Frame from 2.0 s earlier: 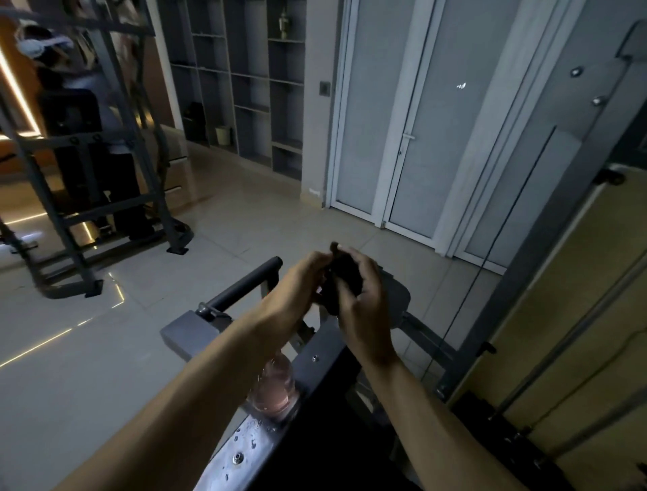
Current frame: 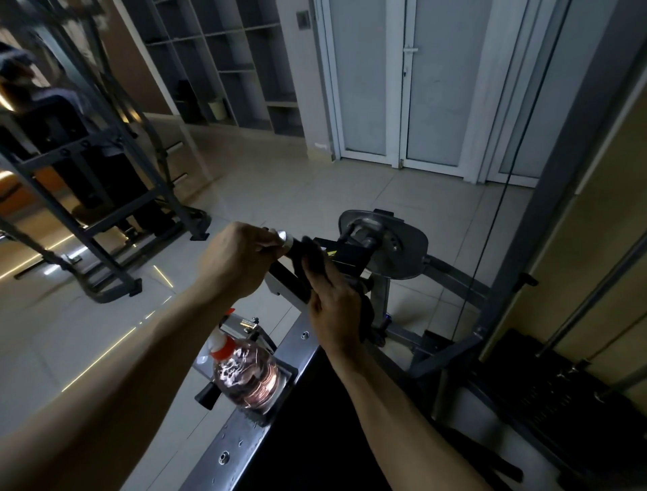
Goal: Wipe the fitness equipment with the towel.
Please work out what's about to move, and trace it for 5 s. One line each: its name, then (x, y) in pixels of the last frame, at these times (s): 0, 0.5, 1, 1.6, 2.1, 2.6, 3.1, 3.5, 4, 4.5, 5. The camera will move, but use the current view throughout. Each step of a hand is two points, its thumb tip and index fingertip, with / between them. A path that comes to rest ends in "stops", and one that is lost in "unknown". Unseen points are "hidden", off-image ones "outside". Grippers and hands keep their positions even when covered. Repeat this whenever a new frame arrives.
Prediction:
black towel: hidden (301, 244) (300, 222) (304, 267) (287, 263) (303, 289) (295, 287) (319, 282) (324, 299) (324, 239) (306, 267)
left hand: (278, 246)/(280, 243) (276, 248)/(284, 235) (275, 201)/(283, 207) (298, 276)/(301, 275) (268, 246)/(279, 237) (276, 288)/(292, 284) (264, 224)/(277, 219) (271, 239)/(283, 225) (265, 242)/(280, 226) (270, 249)/(281, 228) (270, 250)/(280, 228)

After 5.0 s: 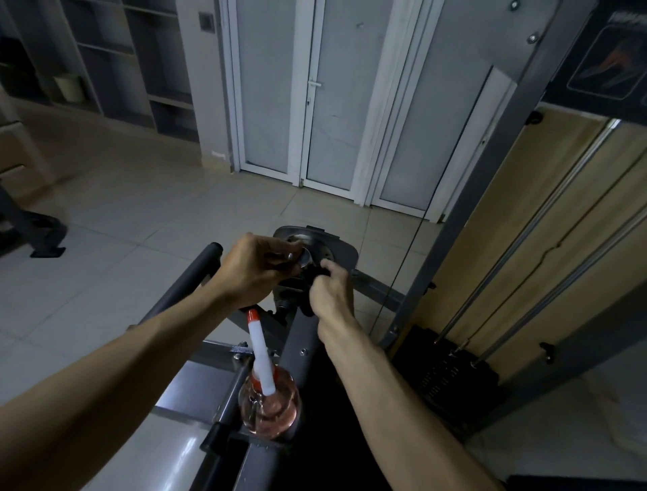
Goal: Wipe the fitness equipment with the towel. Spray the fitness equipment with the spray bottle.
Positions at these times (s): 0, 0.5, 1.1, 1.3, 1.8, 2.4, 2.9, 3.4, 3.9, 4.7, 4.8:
black towel: (309, 283) (290, 261) (283, 255) (294, 262) (297, 283) (241, 268) outside outside outside outside outside
pink spray bottle with white nozzle: (269, 395) (269, 395) (269, 395) (269, 395) (269, 395) (269, 395) (266, 397) outside outside outside outside
left hand: (295, 268)/(306, 247) (243, 272)/(257, 251) (254, 272)/(267, 258) (258, 276)/(267, 263) (259, 297)/(268, 285) (291, 305)/(256, 221) (16, 490)/outside outside outside outside outside
right hand: (321, 286)/(323, 259) (294, 278)/(284, 250) (273, 248)/(282, 259) (296, 230)/(293, 253) (315, 272)/(305, 268) (242, 230)/(208, 244) (234, 394)/(253, 354) outside outside outside/(9, 436) outside/(14, 477)

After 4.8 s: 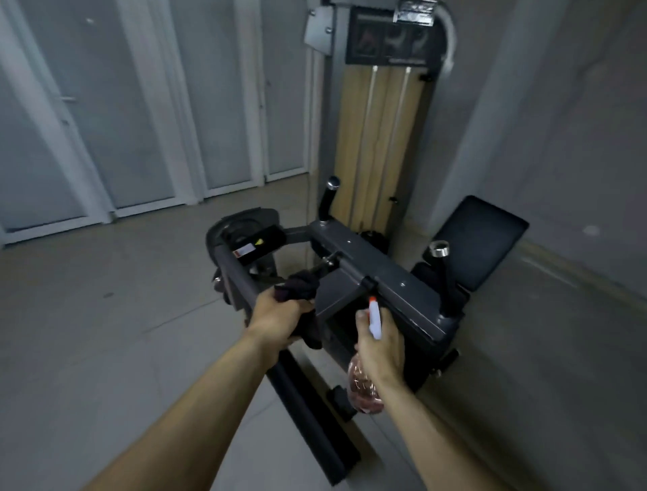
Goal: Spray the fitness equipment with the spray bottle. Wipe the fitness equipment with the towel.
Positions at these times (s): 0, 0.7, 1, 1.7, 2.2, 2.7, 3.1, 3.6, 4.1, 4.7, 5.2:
black towel: (300, 296) (280, 266) (308, 243) (336, 238) (392, 310) (374, 279) (374, 278) (358, 275) (367, 291) (365, 291) (362, 281)
pink spray bottle with white nozzle: (368, 371) (320, 348) (355, 252) (373, 241) stops
left hand: (309, 302)/(304, 294) (288, 268)/(286, 264) (309, 244)/(313, 240) (337, 241)/(343, 242) (346, 279)/(361, 273) (340, 293)/(356, 280) stops
right hand: (359, 309)/(360, 317) (335, 284)/(335, 289) (359, 217)/(373, 209) (359, 229)/(395, 216) (383, 309)/(394, 302) (383, 274)/(376, 282) (384, 277)/(376, 285) (375, 275)/(358, 282) (379, 290)/(375, 284) (377, 288)/(381, 283) (366, 271)/(371, 271)

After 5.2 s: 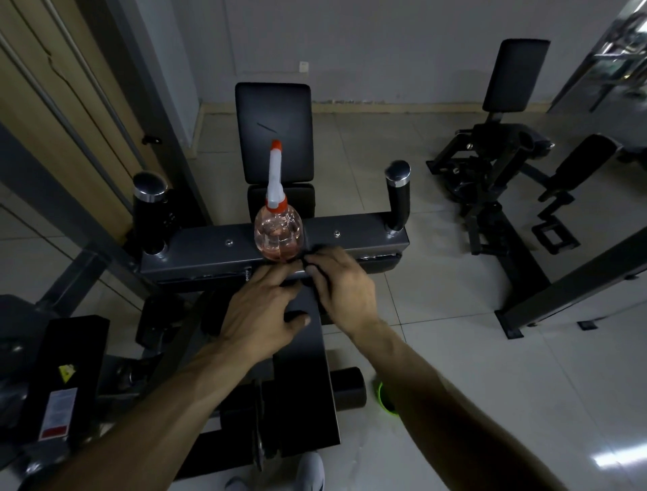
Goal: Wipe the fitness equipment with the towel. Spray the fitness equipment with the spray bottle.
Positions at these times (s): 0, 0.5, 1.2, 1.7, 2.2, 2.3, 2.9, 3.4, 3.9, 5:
black towel: (315, 278) (329, 292) (352, 317) (235, 263) (236, 270) (246, 292) outside (328, 467) (317, 431) (215, 472)
pink spray bottle with white nozzle: (278, 224) (278, 224) (278, 224) (278, 224) (295, 234) (317, 262) outside outside (364, 467) (260, 472)
left hand: (312, 317)/(303, 283) (313, 316)/(303, 283) (333, 337)/(308, 258) (237, 273)/(237, 225) (252, 258)/(245, 234) (274, 282)/(267, 261) outside (336, 456)/(321, 434) (319, 432)/(310, 414) (215, 463)/(209, 463)
right hand: (311, 265)/(308, 257) (331, 269)/(323, 275) (342, 304)/(349, 294) (296, 255)/(296, 243) (294, 233)/(297, 229) (323, 258)/(333, 254) outside/(410, 477) (371, 473)/(372, 455) (353, 457)/(354, 449) (237, 475)/(243, 461)

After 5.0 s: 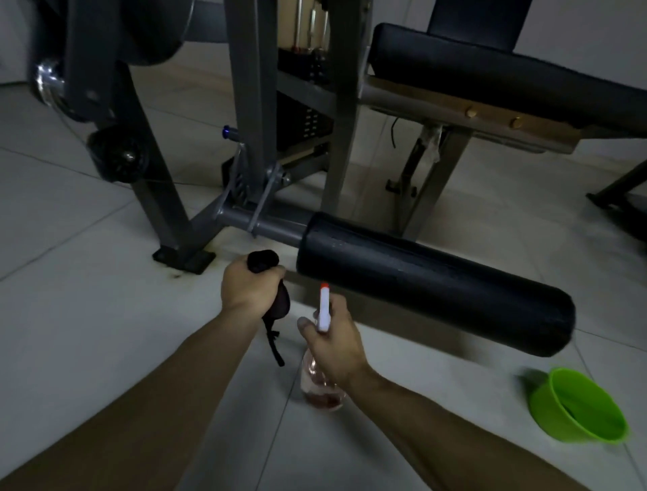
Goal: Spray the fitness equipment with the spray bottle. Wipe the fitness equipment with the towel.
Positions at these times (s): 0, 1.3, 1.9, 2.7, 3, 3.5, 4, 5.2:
black towel: (271, 286) (363, 236) (306, 242) (357, 250) (518, 302) (464, 283) (479, 289) (504, 295)
black padded leg roller: (435, 283) (426, 276) (426, 278) (441, 282) (419, 281) (408, 278) (397, 273) (418, 280)
left hand: (281, 268)/(271, 265) (322, 256)/(307, 226) (327, 258)/(313, 236) (363, 276)/(323, 217) (406, 305)/(392, 244) (435, 326)/(421, 255) (433, 318)/(440, 262) (372, 282)/(308, 226)
right hand: (300, 324)/(316, 309) (357, 244)/(360, 225) (314, 242)/(305, 226) (374, 268)/(359, 252) (509, 320)/(492, 294) (481, 308)/(467, 290) (485, 311)/(471, 288) (497, 301)/(497, 270)

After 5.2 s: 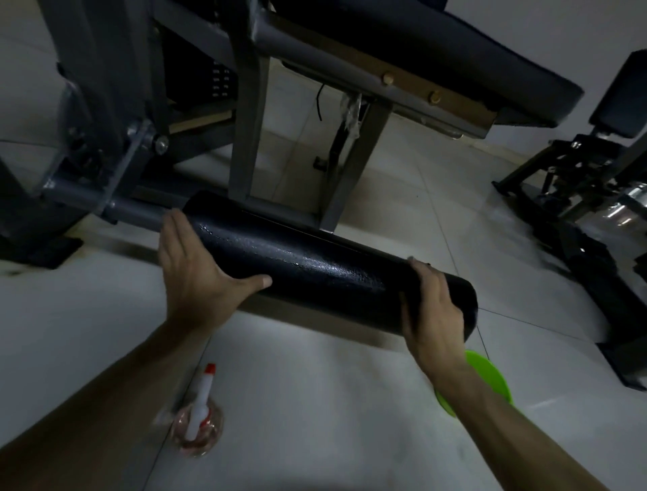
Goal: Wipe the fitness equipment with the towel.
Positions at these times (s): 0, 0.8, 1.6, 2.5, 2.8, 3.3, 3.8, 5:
black towel: (412, 292) (320, 253) (251, 233) (272, 245) (433, 295) (387, 279) (474, 336) (405, 289)
black padded leg roller: (328, 273) (327, 272) (330, 271) (332, 276) (321, 268) (314, 265) (306, 262) (328, 274)
left hand: (268, 279)/(181, 208) (226, 271)/(181, 223) (225, 265)/(183, 218) (275, 269)/(243, 200) (339, 306)/(335, 240) (352, 327)/(351, 254) (349, 322)/(354, 252) (272, 279)/(188, 201)
right hand: (405, 297)/(407, 263) (320, 271)/(303, 242) (255, 254)/(232, 228) (290, 266)/(271, 239) (441, 322)/(420, 282) (411, 304)/(390, 267) (469, 345)/(468, 315) (407, 311)/(395, 268)

